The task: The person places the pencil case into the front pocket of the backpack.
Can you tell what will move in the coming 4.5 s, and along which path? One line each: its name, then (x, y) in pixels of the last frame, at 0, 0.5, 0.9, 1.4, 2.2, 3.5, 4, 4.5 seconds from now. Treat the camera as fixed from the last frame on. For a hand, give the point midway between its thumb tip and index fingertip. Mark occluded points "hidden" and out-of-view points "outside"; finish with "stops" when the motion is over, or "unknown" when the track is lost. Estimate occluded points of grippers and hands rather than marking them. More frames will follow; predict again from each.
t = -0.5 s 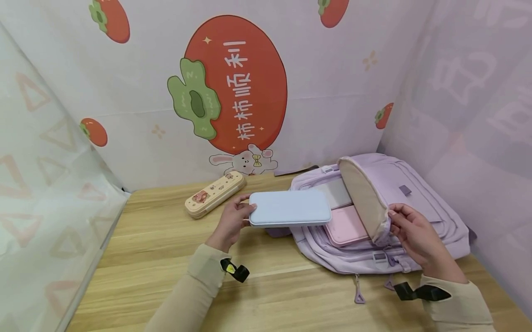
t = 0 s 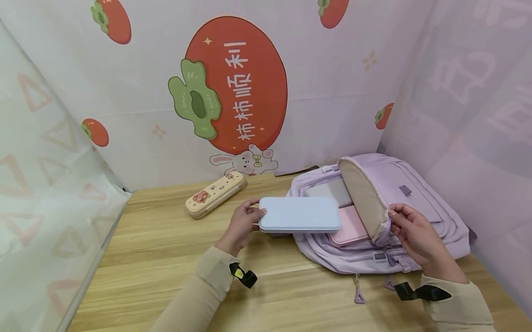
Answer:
light blue pencil case: (299, 214) (310, 220) (316, 222) (324, 226) (339, 230) (347, 224) (350, 223) (352, 223)
left hand: (264, 205) (275, 211) (281, 215) (289, 224) (313, 231) (331, 220) (339, 219) (342, 219)
right hand: (391, 212) (391, 212) (391, 213) (387, 210) (370, 206) (370, 208) stops

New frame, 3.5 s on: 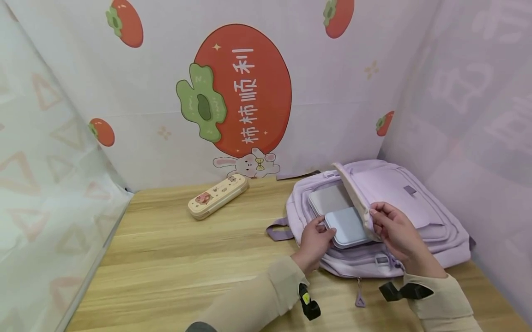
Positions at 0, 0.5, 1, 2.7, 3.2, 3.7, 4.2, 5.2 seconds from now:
left hand: (333, 223) (340, 222) (344, 222) (257, 211) (239, 208) (219, 205) (202, 204) (187, 207)

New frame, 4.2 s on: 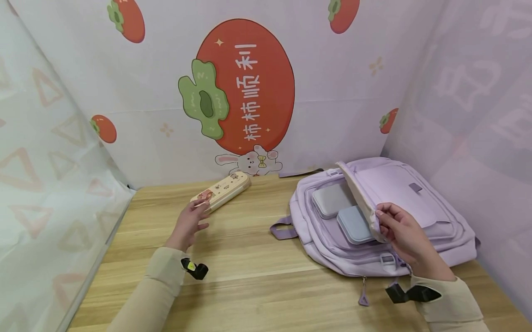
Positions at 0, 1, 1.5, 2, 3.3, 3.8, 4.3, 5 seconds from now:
cream cartoon pencil case: (221, 192) (221, 192) (220, 193) (220, 193) (224, 192) (229, 193) (233, 193) (238, 192)
left hand: (204, 202) (189, 204) (189, 204) (195, 201) (199, 200) (201, 200) (204, 200) (210, 198)

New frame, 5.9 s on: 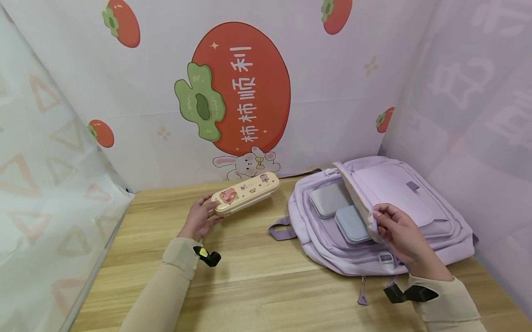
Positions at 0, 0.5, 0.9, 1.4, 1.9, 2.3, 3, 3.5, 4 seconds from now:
cream cartoon pencil case: (245, 194) (248, 194) (251, 195) (255, 195) (261, 195) (264, 196) (268, 196) (274, 197) (278, 197)
left hand: (214, 198) (217, 198) (219, 198) (223, 198) (229, 197) (232, 197) (236, 197) (240, 198) (244, 196)

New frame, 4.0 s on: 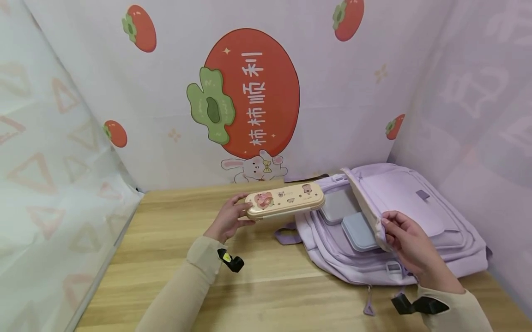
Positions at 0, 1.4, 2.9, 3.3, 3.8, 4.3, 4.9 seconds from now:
cream cartoon pencil case: (284, 200) (305, 203) (316, 205) (320, 205) (323, 205) (326, 206) (330, 206)
left hand: (251, 199) (271, 201) (285, 203) (290, 204) (292, 205) (297, 206) (304, 205)

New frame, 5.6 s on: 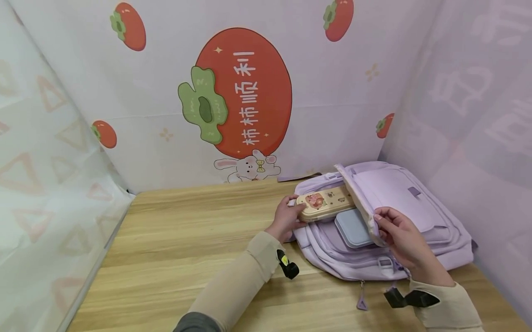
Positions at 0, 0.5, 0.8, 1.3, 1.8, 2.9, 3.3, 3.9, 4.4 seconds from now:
cream cartoon pencil case: (327, 203) (329, 203) (330, 202) (331, 202) (334, 202) (341, 203) stops
left hand: (304, 201) (310, 200) (311, 199) (315, 199) (316, 200) (325, 202) (324, 209) (330, 206) (329, 203)

